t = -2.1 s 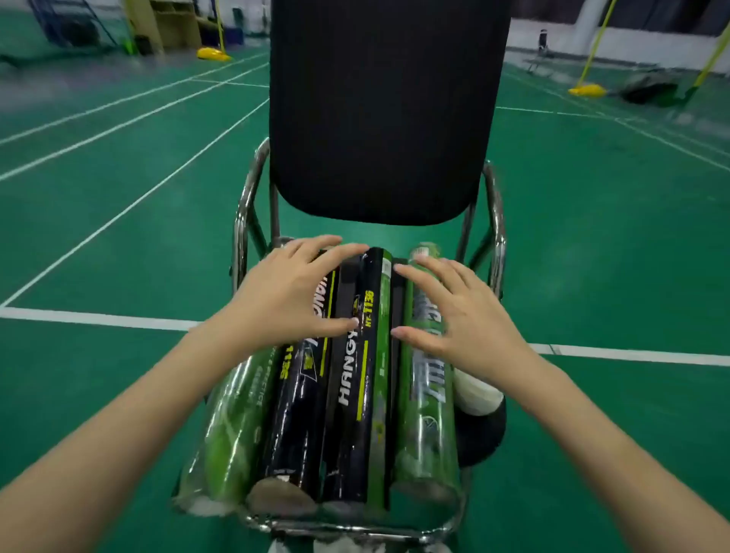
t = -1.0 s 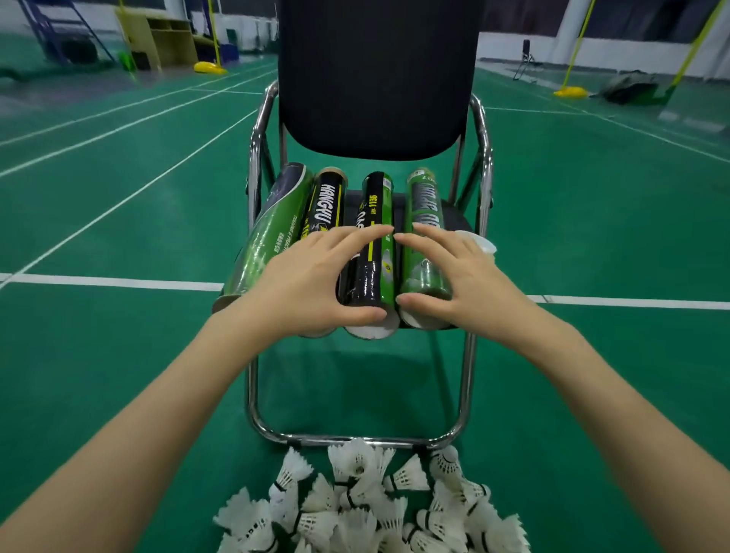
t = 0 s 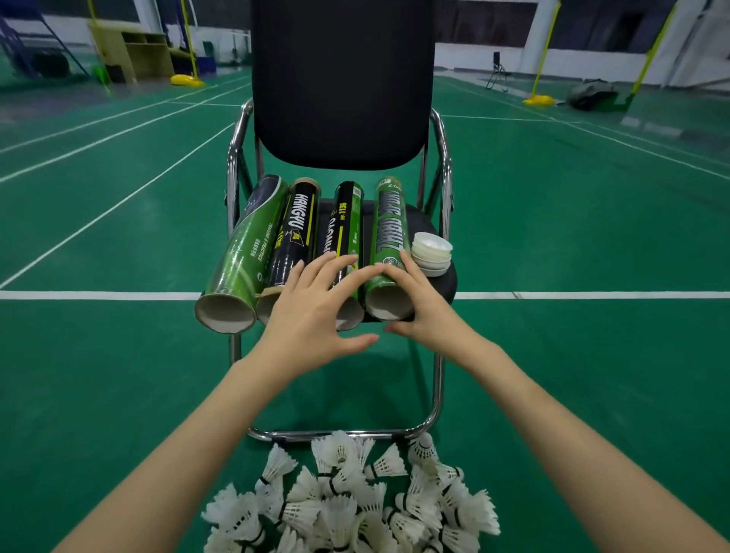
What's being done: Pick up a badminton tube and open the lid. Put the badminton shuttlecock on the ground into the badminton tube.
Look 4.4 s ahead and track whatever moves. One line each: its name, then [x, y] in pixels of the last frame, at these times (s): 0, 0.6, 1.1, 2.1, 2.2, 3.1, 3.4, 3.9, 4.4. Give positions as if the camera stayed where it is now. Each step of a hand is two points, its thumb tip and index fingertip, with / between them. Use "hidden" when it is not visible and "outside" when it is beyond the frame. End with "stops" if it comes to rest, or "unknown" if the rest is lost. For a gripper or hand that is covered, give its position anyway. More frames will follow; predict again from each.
green and black shuttlecock tube: [389, 243] [402, 239] [441, 216] [272, 444] [262, 471] outside outside outside outside
white feather shuttlecock: hidden hidden hidden hidden hidden [367, 496] [367, 496] [378, 499] [379, 473]
left hand: [379, 333]/[377, 262] [382, 336]/[380, 265] [424, 314]/[427, 216] [371, 475]/[398, 371] [358, 496]/[379, 392] outside/[290, 490] outside/[288, 491] outside/[296, 496] outside/[301, 505]
right hand: [382, 328]/[374, 262] [400, 306]/[411, 251] [459, 293]/[515, 221] [484, 500]/[476, 340] [448, 504]/[455, 360] [376, 512]/[373, 486] [367, 497]/[363, 474] [378, 508]/[381, 507] [390, 468]/[393, 473]

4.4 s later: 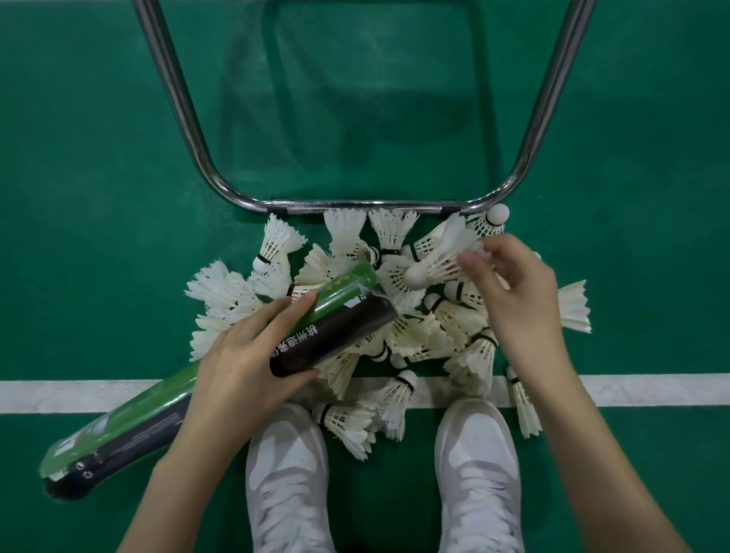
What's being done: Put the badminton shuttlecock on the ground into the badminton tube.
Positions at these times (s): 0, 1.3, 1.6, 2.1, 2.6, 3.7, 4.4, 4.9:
green and black shuttlecock tube: [219, 380] [238, 385] [206, 388] [195, 391] [204, 388] [237, 388] [232, 393] [222, 388]
white feather shuttlecock: [405, 334] [405, 334] [405, 334] [411, 328] [389, 313] [404, 314] hidden hidden
left hand: [315, 379]/[311, 293] [331, 394]/[331, 306] [302, 386]/[301, 305] [286, 390]/[282, 307] [295, 389]/[291, 308] [331, 401]/[334, 314] [330, 404]/[336, 316] [319, 395]/[316, 312]
right hand: [457, 250]/[461, 258] [377, 347]/[378, 342] [398, 334]/[399, 312] [414, 325]/[418, 300] [387, 327]/[392, 296] [389, 341]/[413, 274] [394, 343]/[403, 295] [423, 307]/[422, 281]

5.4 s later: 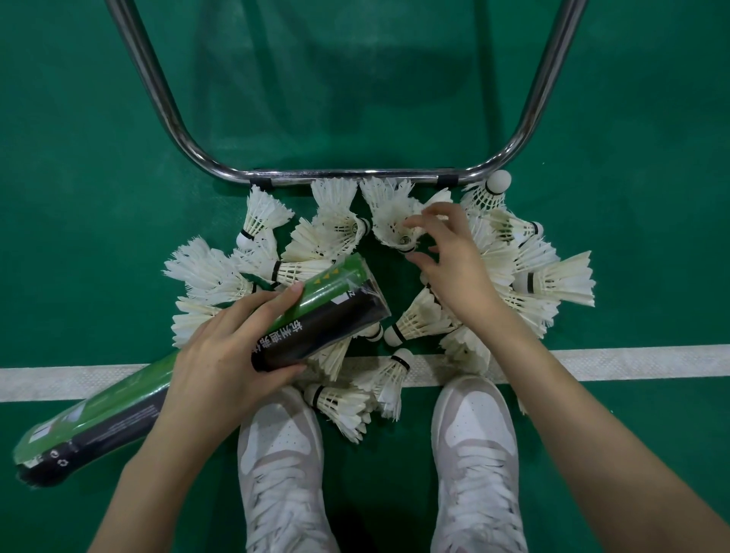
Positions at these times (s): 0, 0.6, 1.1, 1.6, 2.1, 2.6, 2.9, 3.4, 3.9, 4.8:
green and black shuttlecock tube: [203, 369] [208, 369] [216, 363] [218, 359] [203, 359] [204, 363] [200, 363] [200, 365] [201, 362] [214, 363]
white feather shuttlecock: [397, 225] [430, 234] [383, 265] hidden hidden hidden hidden hidden hidden hidden
white feather shuttlecock: [419, 319] [419, 319] [419, 319] [419, 319] [419, 319] [419, 319] [411, 327] [407, 323] [423, 294] [393, 304]
left hand: [303, 375]/[298, 286] [306, 377]/[305, 289] [317, 372]/[312, 283] [316, 372]/[313, 278] [309, 362]/[308, 286] [298, 360]/[301, 287] [298, 361]/[298, 289] [296, 368]/[300, 289] [298, 366]/[303, 285] [311, 369]/[317, 288]
right hand: [410, 255]/[404, 226] [427, 244]/[430, 245] [380, 288]/[380, 296] [363, 317]/[384, 277] [362, 326]/[360, 312] [418, 320]/[429, 296] [413, 319]/[423, 289] [426, 307]/[430, 290] [447, 273]/[466, 247] [372, 328]/[390, 303]

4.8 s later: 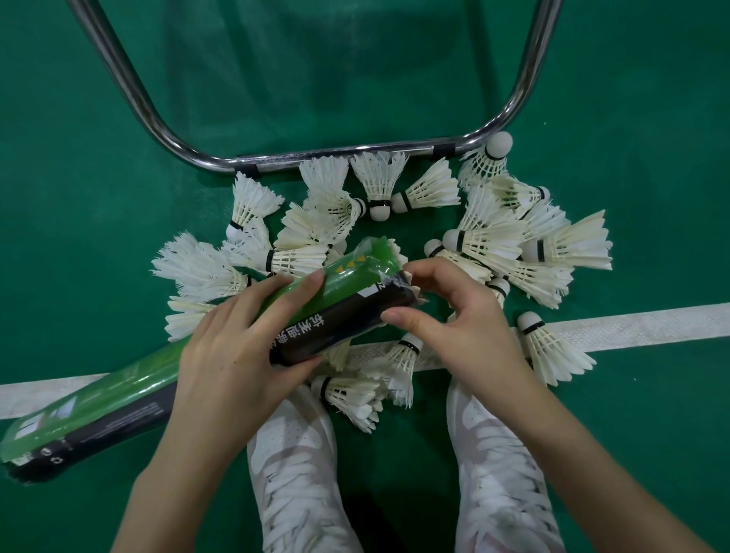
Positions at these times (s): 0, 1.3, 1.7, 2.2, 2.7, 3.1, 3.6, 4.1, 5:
green and black shuttlecock tube: [210, 361] [216, 365] [223, 363] [229, 360] [217, 363] [221, 358] [226, 357] [226, 357] [222, 362]
white feather shuttlecock: [485, 242] [485, 242] [485, 242] [488, 243] [473, 240] [432, 260] [422, 267] hidden hidden
left hand: [316, 360]/[313, 273] [325, 365]/[324, 278] [327, 364]/[324, 272] [335, 369]/[334, 272] [325, 364]/[323, 274] [324, 360]/[321, 269] [327, 363]/[326, 270] stops
right hand: [377, 311]/[394, 281] [390, 315]/[388, 290] [493, 267]/[498, 255] [490, 251]/[508, 232] [479, 246]/[499, 237] [426, 279]/[424, 261] [389, 310]/[409, 268] [391, 314]/[410, 276] [413, 299]/[425, 279]

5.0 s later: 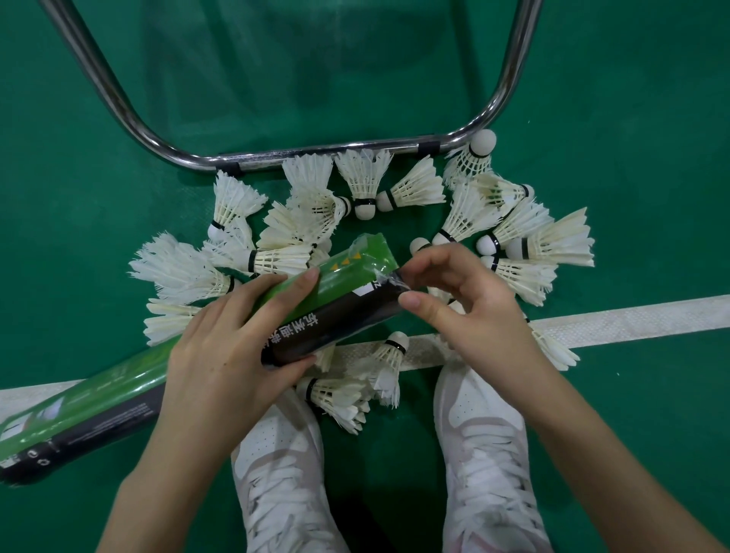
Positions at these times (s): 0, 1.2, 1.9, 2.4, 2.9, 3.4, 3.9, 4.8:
white feather shuttlecock: [465, 214] [447, 224] [400, 251] [402, 260] hidden hidden hidden hidden
left hand: [312, 363]/[306, 271] [314, 366]/[309, 270] [312, 365]/[310, 270] [318, 362]/[311, 271] [318, 366]/[316, 272] [313, 366]/[311, 273] [301, 361]/[297, 272] [296, 361]/[292, 273]
right hand: [394, 296]/[405, 275] [464, 220]/[474, 220] [401, 274]/[410, 271] [366, 314]/[398, 275] [373, 312]/[402, 283] [401, 303]/[416, 285] [418, 321]/[421, 284] [417, 282]/[449, 248]

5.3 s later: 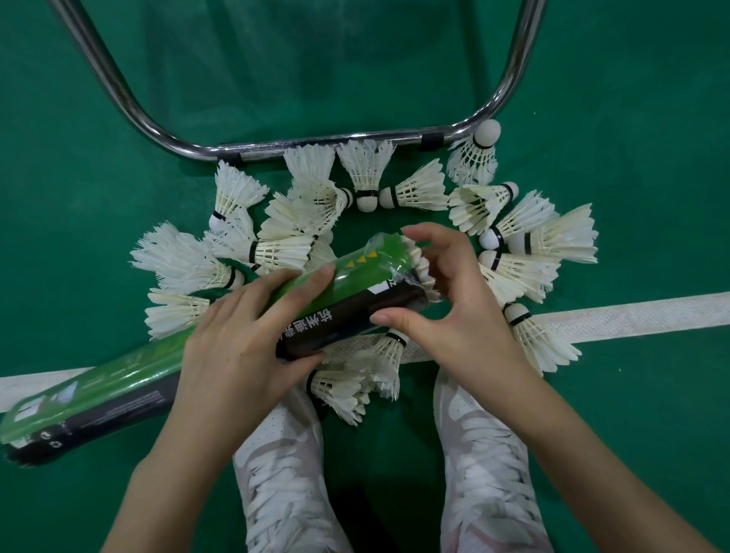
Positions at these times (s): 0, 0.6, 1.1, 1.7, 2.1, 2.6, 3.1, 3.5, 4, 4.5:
green and black shuttlecock tube: [214, 350] [210, 351] [212, 352] [211, 347] [228, 349] [237, 345] [228, 346] [221, 348] stops
white feather shuttlecock: [524, 273] [524, 273] [524, 273] [524, 273] [524, 273] [528, 267] [502, 247] [440, 244] [430, 253] hidden
right hand: [368, 315]/[399, 234] [381, 303]/[414, 221] [384, 300]/[393, 230] [392, 301]/[402, 231] [510, 297]/[528, 277] [527, 277]/[551, 265] [516, 251]/[538, 231] [432, 262]/[443, 238] [388, 304]/[420, 248] [394, 300]/[426, 239]

